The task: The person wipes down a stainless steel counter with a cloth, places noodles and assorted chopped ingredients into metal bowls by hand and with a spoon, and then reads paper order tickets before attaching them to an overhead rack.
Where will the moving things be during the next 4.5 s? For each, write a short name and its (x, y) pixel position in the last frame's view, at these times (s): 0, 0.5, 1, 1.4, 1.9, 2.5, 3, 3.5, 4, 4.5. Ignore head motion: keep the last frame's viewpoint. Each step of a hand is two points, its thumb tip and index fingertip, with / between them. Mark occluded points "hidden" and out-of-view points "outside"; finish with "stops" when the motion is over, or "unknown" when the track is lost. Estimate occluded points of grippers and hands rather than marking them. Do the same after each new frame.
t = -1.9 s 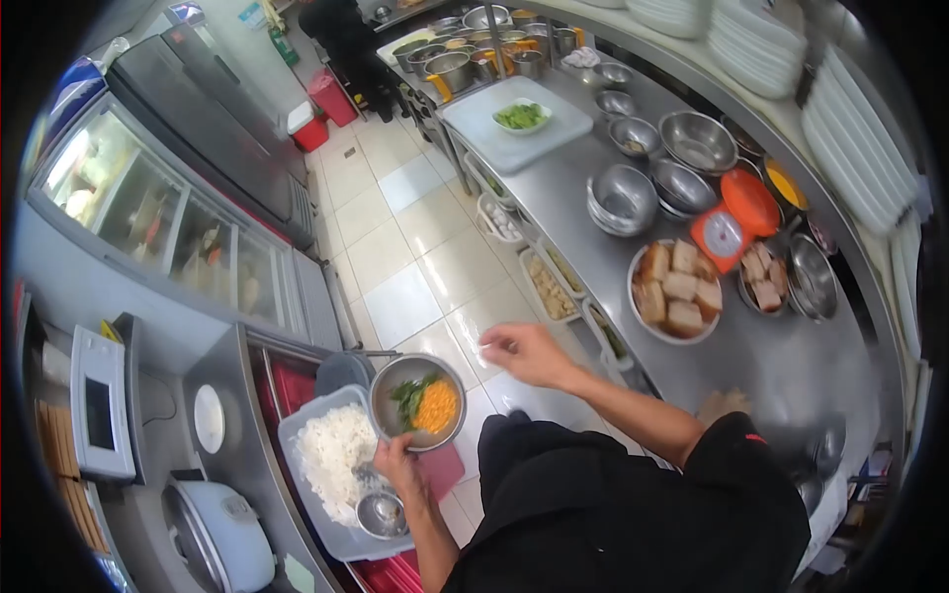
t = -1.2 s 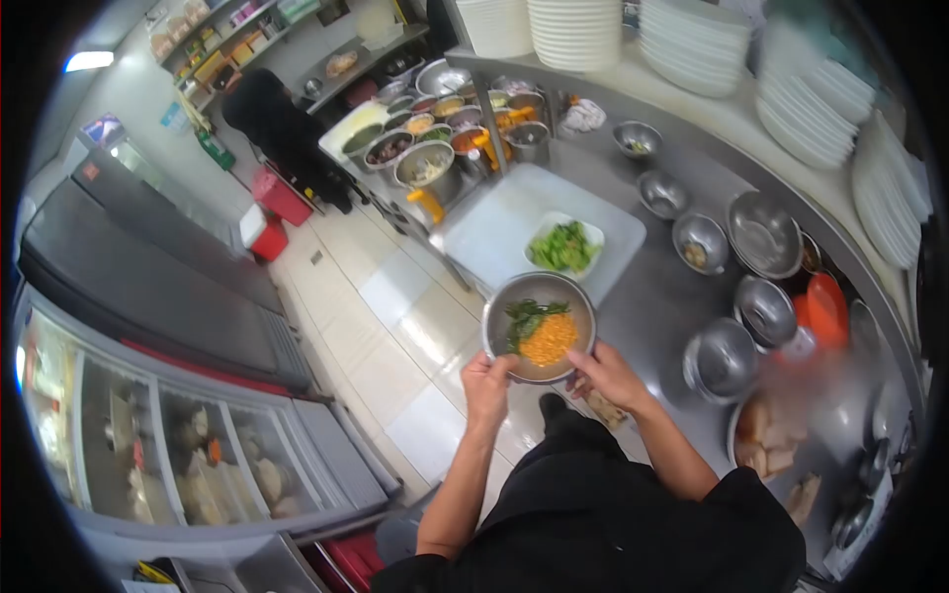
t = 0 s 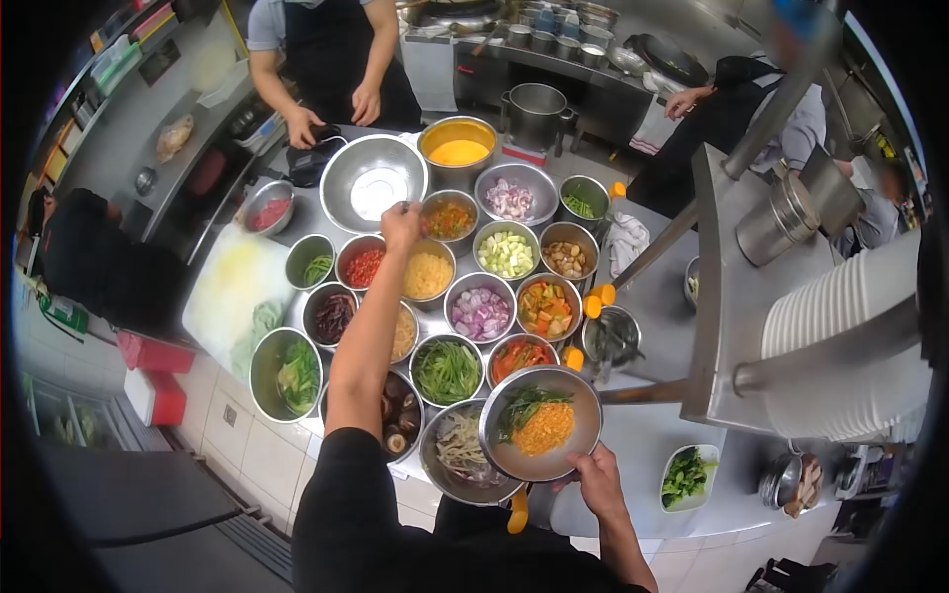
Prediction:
metal bowl with greens and diced carrots: (541, 423) (535, 391) (546, 356) (530, 315) (505, 286) (521, 370) (702, 520) (718, 547) (750, 523) (666, 440)
metal spoon: hidden (435, 221) (428, 232) (418, 222) (425, 244) hidden hidden hidden hidden hidden
deep white bowl: (604, 44) (604, 44) (604, 44) (604, 44) (604, 44) (604, 44) (604, 44) hidden hidden (617, 451)
left hand: (416, 201)/(417, 208) (425, 210)/(425, 216) (400, 214)/(408, 222) (389, 209)/(394, 215) (373, 231)/(385, 238) (427, 226)/(419, 226) (797, 571)/(812, 554) unknown
right hand: (570, 448)/(562, 436) (564, 424)/(556, 413) (574, 388)/(567, 382) (558, 342)/(548, 341) (529, 309)/(521, 315) (556, 399)/(543, 403) (718, 532)/(702, 532) (730, 555)/(720, 551) (757, 533)/(746, 530) (687, 450)/(672, 451)

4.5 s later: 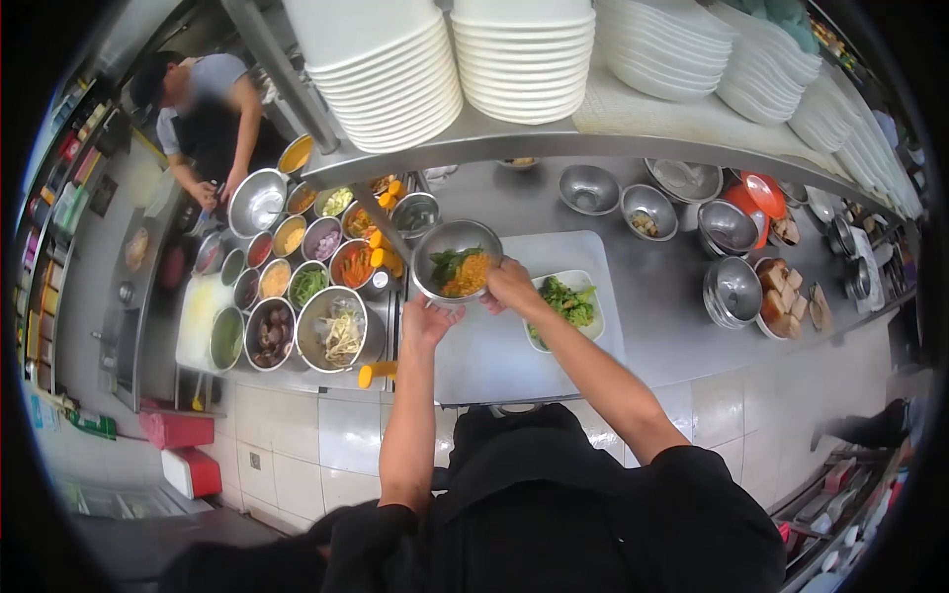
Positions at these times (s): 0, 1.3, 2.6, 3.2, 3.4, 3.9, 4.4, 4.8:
metal spoon: hidden hidden (284, 206) (286, 207) (284, 214) (275, 207) (281, 224) (322, 184)
metal mixing bowl: hidden hidden (385, 293) (337, 264) (335, 250) (334, 220) (328, 210) (347, 236)
left hand: (425, 286)/(439, 274) (434, 373)/(439, 375) (273, 205)/(276, 204) (276, 206)/(283, 210) (273, 210)/(280, 212) (260, 206)/(267, 206) (273, 225)/(278, 222) (312, 172)/(320, 175)
right hand: (490, 264)/(484, 274) (630, 220)/(632, 225) (397, 298)/(397, 305) (350, 270)/(348, 277) (347, 257)/(346, 263) (351, 224)/(351, 236) (347, 214)/(344, 226) (363, 246)/(361, 256)

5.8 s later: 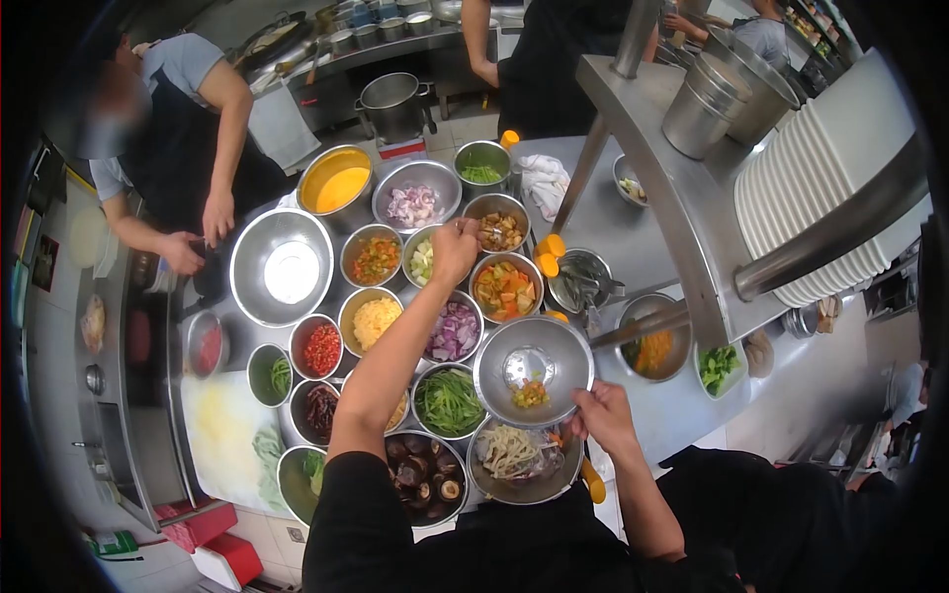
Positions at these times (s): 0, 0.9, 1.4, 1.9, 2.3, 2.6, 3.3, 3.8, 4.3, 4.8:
metal spoon: (483, 231) (452, 232) (474, 322) (470, 234) (494, 226) (493, 225) (491, 225) (477, 226) (507, 393) (482, 256)
metal mixing bowl: (534, 371) (533, 345) (519, 323) (537, 337) (537, 361) (535, 364) (537, 364) (540, 362) (544, 370) (637, 428)
left hand: (474, 217)/(478, 222) (429, 225)/(440, 227) (449, 334)/(456, 329) (451, 214)/(454, 221) (482, 207)/(482, 214) (480, 208)/(486, 216) (482, 208)/(483, 215) (457, 213)/(464, 216) (485, 382)/(487, 379) (471, 246)/(473, 253)
right hand: (574, 389)/(565, 395) (573, 365)/(565, 368) (564, 341)/(558, 353) (581, 359)/(573, 365) (581, 386)/(571, 388) (578, 386)/(571, 393) (579, 386)/(571, 392) (583, 386)/(575, 391) (590, 395)/(584, 405) (670, 461)/(659, 472)

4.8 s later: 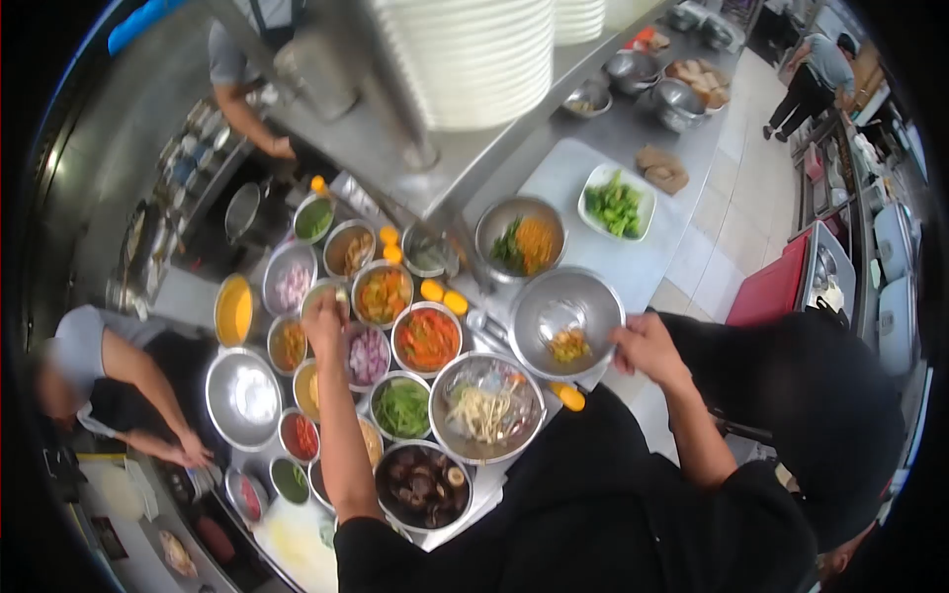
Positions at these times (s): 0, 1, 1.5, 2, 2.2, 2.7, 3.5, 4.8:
metal mixing bowl: (565, 322) (597, 310) (597, 310) (597, 310) (597, 309) (591, 306) (627, 286) (637, 257)
deep white bowl: hidden outside (734, 16) (788, 141) (797, 181) (655, 277) (624, 318) hidden
left hand: (330, 287)/(338, 290) (352, 279)/(325, 271) unknown
right hand: (613, 329)/(613, 346) outside unknown

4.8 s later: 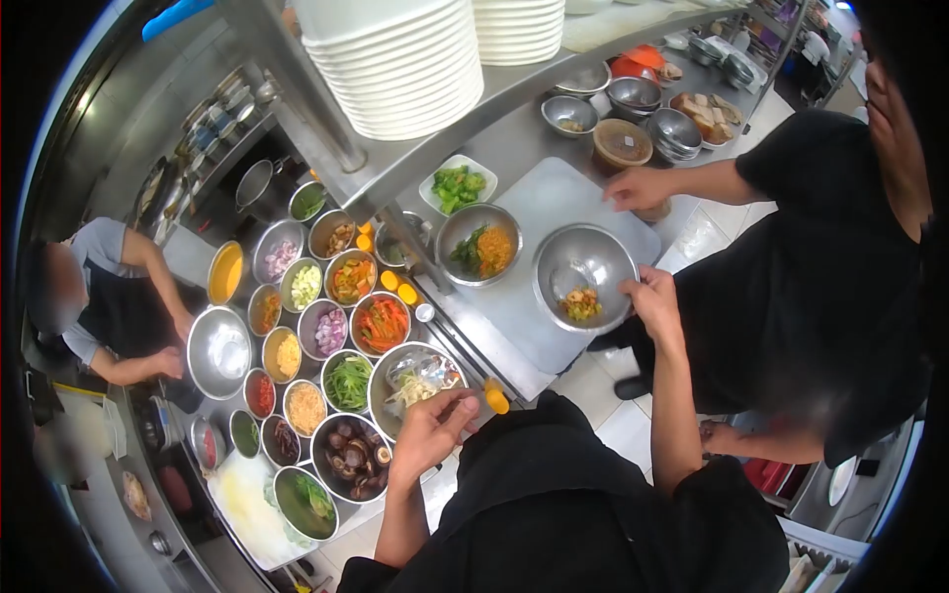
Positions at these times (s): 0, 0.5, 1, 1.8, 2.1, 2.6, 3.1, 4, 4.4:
metal bowl with greens and diced carrots: (477, 245) (477, 245) (477, 245) (477, 245) (477, 245) (475, 246) (637, 199) (665, 185) (654, 174)
metal mixing bowl: (584, 277) (625, 106) stops
crumpled brown cloth: (652, 208) (652, 208) (639, 188) (644, 195) (642, 189) (656, 186) (661, 169) (687, 177) (687, 177)
small metal bowl with chopped aromatics: (569, 116) (569, 116) (569, 116) (569, 116) (569, 116) (569, 116) (569, 116) (569, 127) (589, 105)
left hand: (473, 399)/(475, 395) (450, 416)/(451, 415) (465, 410)/(468, 404) (577, 335)/(568, 337) (554, 323)/(545, 327) (474, 273)/(473, 282) (620, 219)/(617, 223) (557, 122)/(548, 135) (491, 145)/(491, 155)
right hand: (624, 282)/(621, 280) (651, 122)/(652, 128) (638, 164)/(646, 166) (643, 182)/(650, 176) (632, 196)/(640, 185) (651, 200)/(651, 180) (668, 177)/(665, 165) (681, 184)/(678, 184) (673, 177)/(669, 173)

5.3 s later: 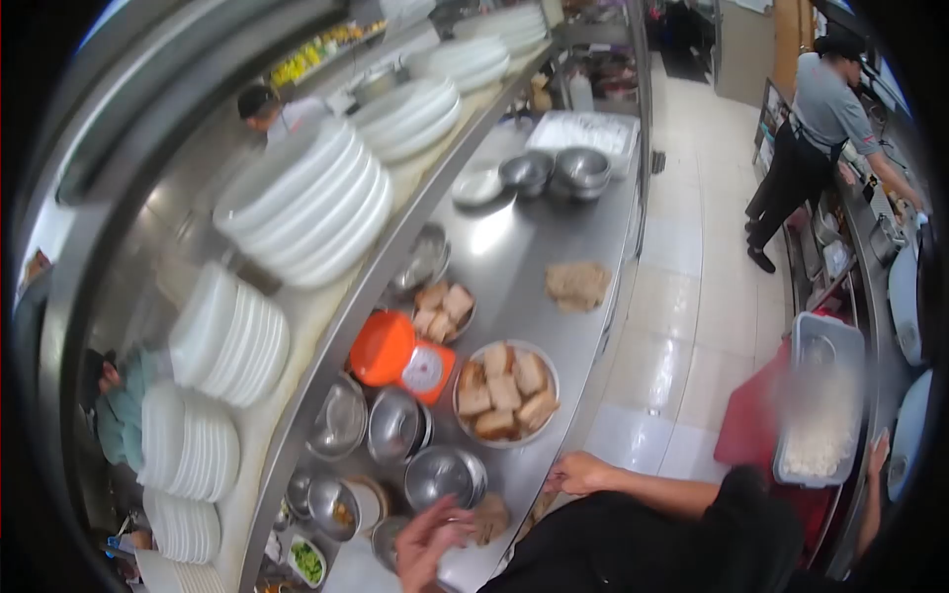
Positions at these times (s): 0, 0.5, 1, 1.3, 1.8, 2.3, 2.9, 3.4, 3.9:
paper order tickets: hidden (407, 3) (407, 3) (407, 3) (418, 11) (564, 36) (558, 58) (526, 94) (506, 126)
left hand: (450, 525)/(448, 495) (629, 370)/(605, 347) (581, 265)/(559, 260) (476, 106)/(446, 102) (418, 18)/(392, 28) (571, 53)/(552, 47) (549, 73)/(533, 69) (525, 109)/(507, 105) (510, 145)/(483, 142)
right hand: (544, 487)/(556, 480) (623, 369)/(622, 360) (649, 338)/(648, 338) (694, 338)/(700, 336) (639, 180)/(635, 182) (574, 39)/(553, 38) (554, 46)/(544, 53) (519, 82)/(507, 92) (499, 101)/(488, 111)

